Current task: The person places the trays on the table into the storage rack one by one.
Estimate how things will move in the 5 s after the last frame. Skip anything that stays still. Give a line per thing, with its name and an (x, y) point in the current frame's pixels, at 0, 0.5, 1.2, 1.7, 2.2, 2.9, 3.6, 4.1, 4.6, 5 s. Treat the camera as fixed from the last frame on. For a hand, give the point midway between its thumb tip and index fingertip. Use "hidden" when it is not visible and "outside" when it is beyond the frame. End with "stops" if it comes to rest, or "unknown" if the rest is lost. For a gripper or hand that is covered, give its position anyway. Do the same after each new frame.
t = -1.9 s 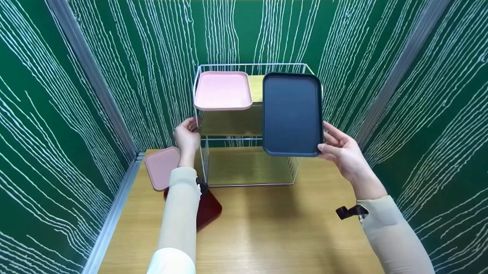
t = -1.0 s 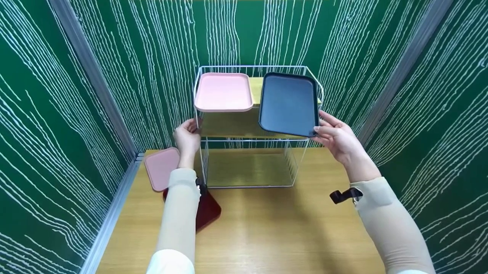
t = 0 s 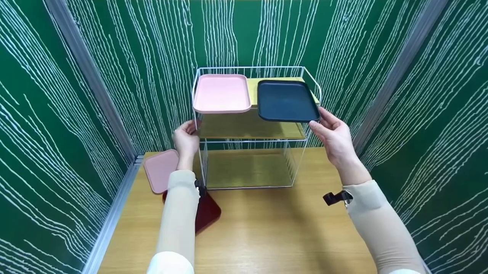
dark blue rectangular tray: (287, 100) (286, 98) (283, 96) (282, 94) (281, 93) stops
right hand: (323, 113) (322, 112) (319, 108) (317, 106) (315, 103) (316, 102) (324, 107) (322, 128) (315, 139) (314, 141)

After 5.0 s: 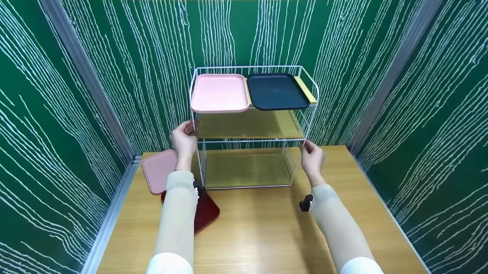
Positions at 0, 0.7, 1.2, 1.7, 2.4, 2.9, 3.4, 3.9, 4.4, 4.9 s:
left hand: (206, 126) (204, 123) (198, 142) (193, 171) (175, 206) (182, 221) (188, 222) (188, 222) (187, 223) (185, 224)

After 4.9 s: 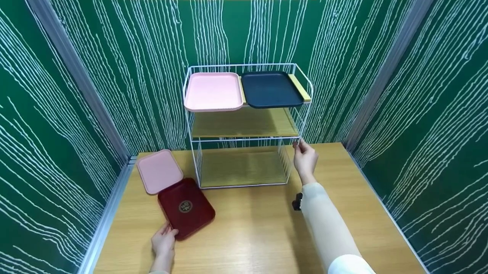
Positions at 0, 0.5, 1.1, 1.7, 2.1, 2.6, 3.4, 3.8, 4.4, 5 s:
dark red tray with gold emblem: (185, 206) (185, 208) (184, 209) (182, 210) (180, 203) (182, 197) (187, 190) (194, 185) (200, 178) (207, 172)
left hand: (182, 224) (180, 225) (177, 227) (174, 229) (174, 224) (175, 218) (180, 210) (185, 205) (192, 197) (197, 191)

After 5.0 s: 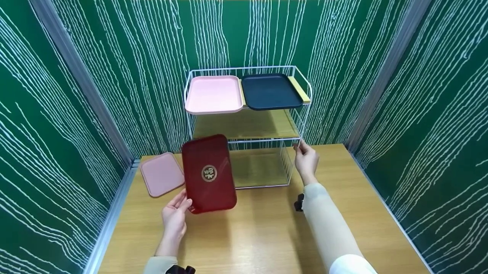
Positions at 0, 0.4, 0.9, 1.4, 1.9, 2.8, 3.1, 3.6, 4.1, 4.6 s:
dark red tray with gold emblem: (209, 174) (214, 168) (223, 164) (230, 158) (236, 152) (246, 135) (246, 132) (249, 129) stops
left hand: (199, 193) (205, 187) (210, 180) (216, 173) (222, 165) (232, 143) (231, 138) (234, 133) (239, 141) (245, 144)

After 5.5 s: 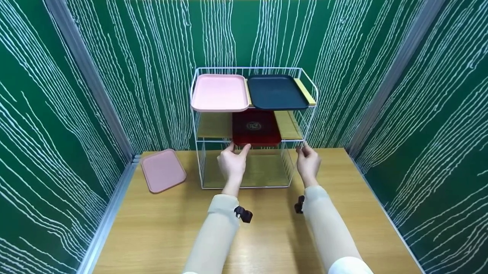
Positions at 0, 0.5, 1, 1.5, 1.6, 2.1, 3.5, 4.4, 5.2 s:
left hand: (255, 141) (254, 139) (255, 139) (256, 138) (255, 138) (253, 138) (194, 169) (160, 191) (167, 194)

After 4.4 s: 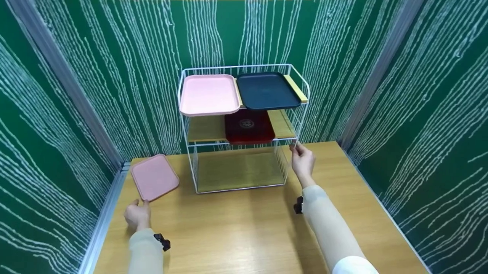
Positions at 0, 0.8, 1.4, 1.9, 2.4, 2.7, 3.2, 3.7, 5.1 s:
pink rectangular tray: (154, 177) (155, 176) (155, 176) (157, 176) (157, 179) (157, 179) (158, 182) (157, 186) (157, 190)
left hand: (153, 199) (160, 201) (160, 203) (160, 203) (157, 204) (158, 207) (157, 211) (152, 210) (152, 210)

